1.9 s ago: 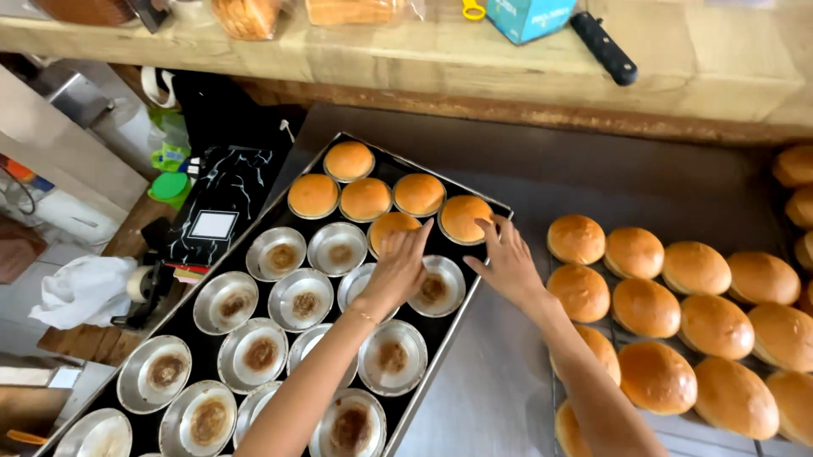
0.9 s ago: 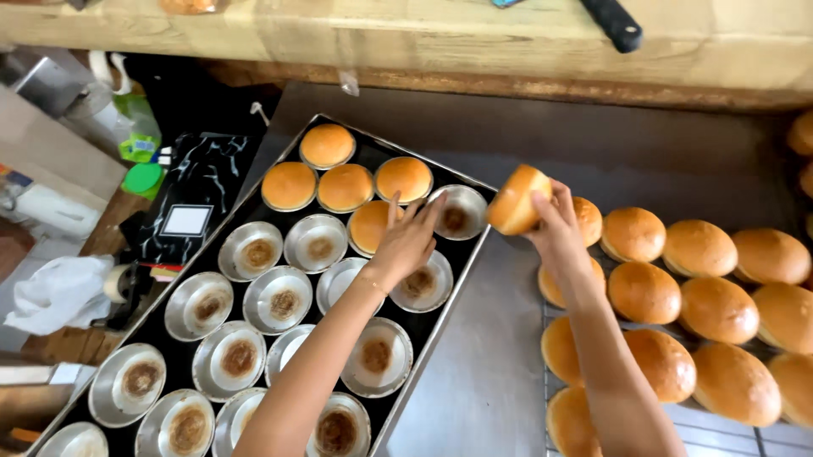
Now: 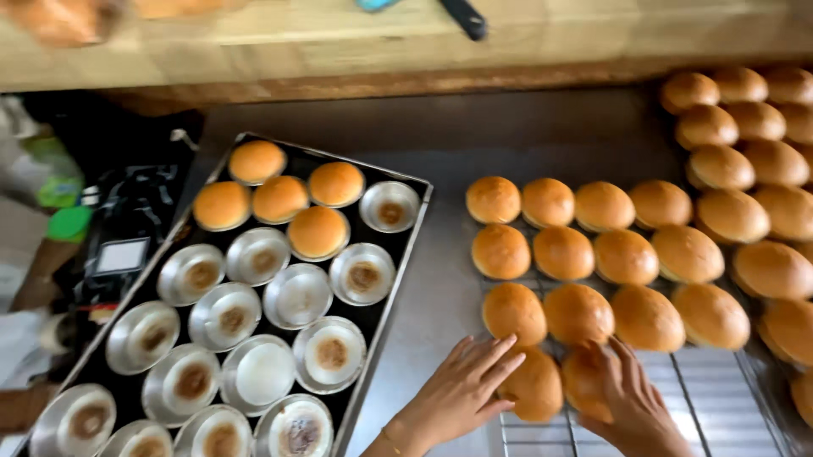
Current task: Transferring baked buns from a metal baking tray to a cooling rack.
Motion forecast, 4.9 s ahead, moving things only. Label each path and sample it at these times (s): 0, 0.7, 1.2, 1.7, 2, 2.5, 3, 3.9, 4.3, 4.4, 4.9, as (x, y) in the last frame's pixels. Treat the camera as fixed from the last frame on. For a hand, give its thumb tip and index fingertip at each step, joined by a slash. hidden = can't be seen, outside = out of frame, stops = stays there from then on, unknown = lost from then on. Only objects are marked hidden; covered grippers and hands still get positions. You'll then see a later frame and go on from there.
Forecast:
golden baked bun: (318, 232) (317, 235) (311, 230) (693, 397) (657, 394) (653, 370) (653, 375) (652, 385) stops
golden baked bun: (335, 183) (335, 183) (335, 183) (335, 183) (335, 183) (335, 183) (331, 186) (433, 196) (783, 419) (756, 406) (700, 386)
left hand: (507, 403)/(516, 353) (277, 262)/(247, 214) (283, 263)/(271, 214) (514, 378)/(542, 353) (592, 426)/(641, 393) (485, 395)/(503, 361) (289, 233)/(269, 184) (324, 235)/(327, 194) (506, 343)/(542, 327) (570, 391)/(621, 381) (599, 429)/(610, 410)
right hand: (579, 413)/(593, 340) (307, 254)/(300, 221) (310, 243)/(310, 211) (733, 429)/(710, 378) (653, 416)/(681, 357) (643, 359)/(656, 313) (318, 195)/(314, 172) (461, 192)/(442, 177) (776, 433)/outside (752, 428)/outside (703, 393)/(751, 335)

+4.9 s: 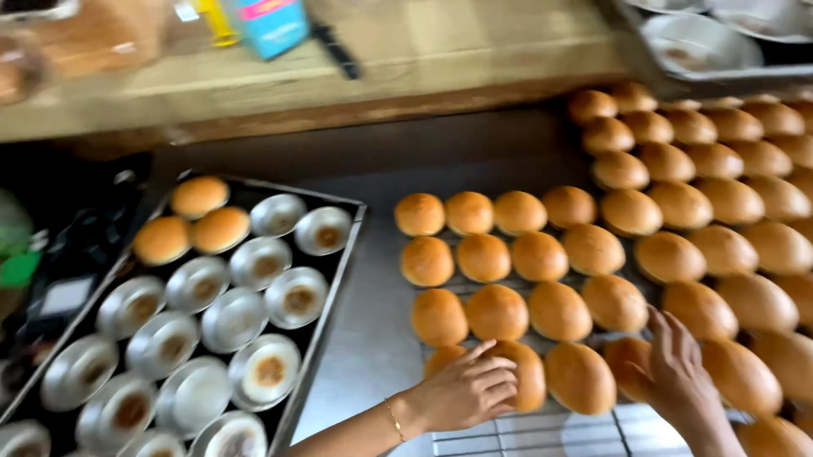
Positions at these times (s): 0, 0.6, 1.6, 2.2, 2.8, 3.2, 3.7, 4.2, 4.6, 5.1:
golden baked bun: (221, 230) (215, 233) (394, 287) (470, 448) hidden hidden hidden hidden (478, 456) (478, 456)
golden baked bun: (163, 239) (163, 239) (163, 239) (163, 239) (163, 239) (164, 246) (180, 247) (198, 229) (526, 411) (530, 440)
left hand: (508, 408)/(516, 390) (191, 290)/(148, 246) (230, 290)/(243, 262) (436, 413)/(461, 382) (167, 313)/(153, 281) (127, 284)/(93, 244) (137, 272)/(118, 230) (135, 278)/(108, 237) (255, 332)/(278, 309) outside/(513, 453)
right hand: (618, 370)/(648, 310) (216, 255)/(209, 233) (410, 286)/(392, 261) outside/(467, 417) (233, 317)/(218, 283) (155, 262)/(145, 241) (165, 260)/(171, 241) (206, 219)/(212, 213) (542, 439)/(555, 365) outside/(540, 401)

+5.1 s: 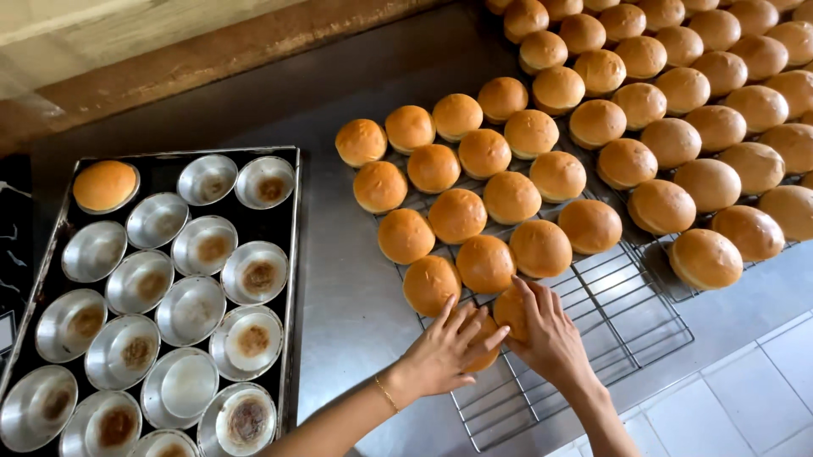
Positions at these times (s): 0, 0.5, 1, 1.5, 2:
left hand: (476, 379)/(506, 326) (440, 377)/(462, 336) (126, 273)/(92, 247) (99, 225)/(41, 202) (93, 226)/(45, 190)
right hand: (507, 339)/(518, 277) (504, 319)/(511, 259) (131, 229)/(104, 197) (105, 214)/(92, 192) (96, 194)/(86, 167)

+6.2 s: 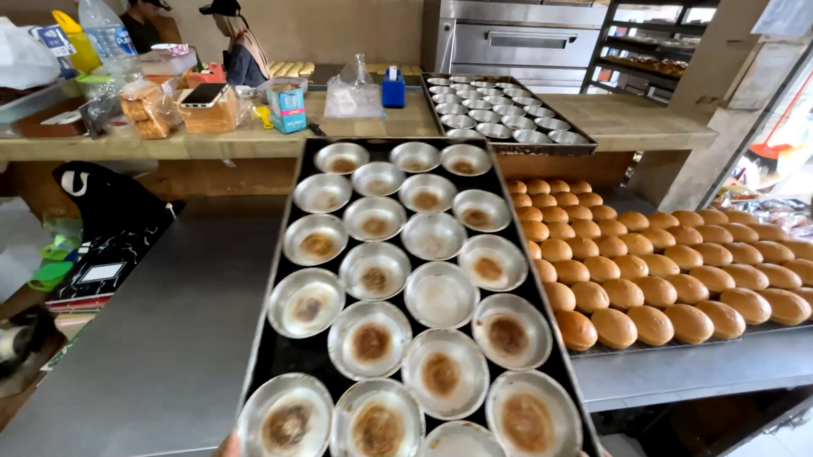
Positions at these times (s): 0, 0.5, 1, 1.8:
black metal baking tray with round tins: hidden (549, 183) (524, 132) (506, 112)

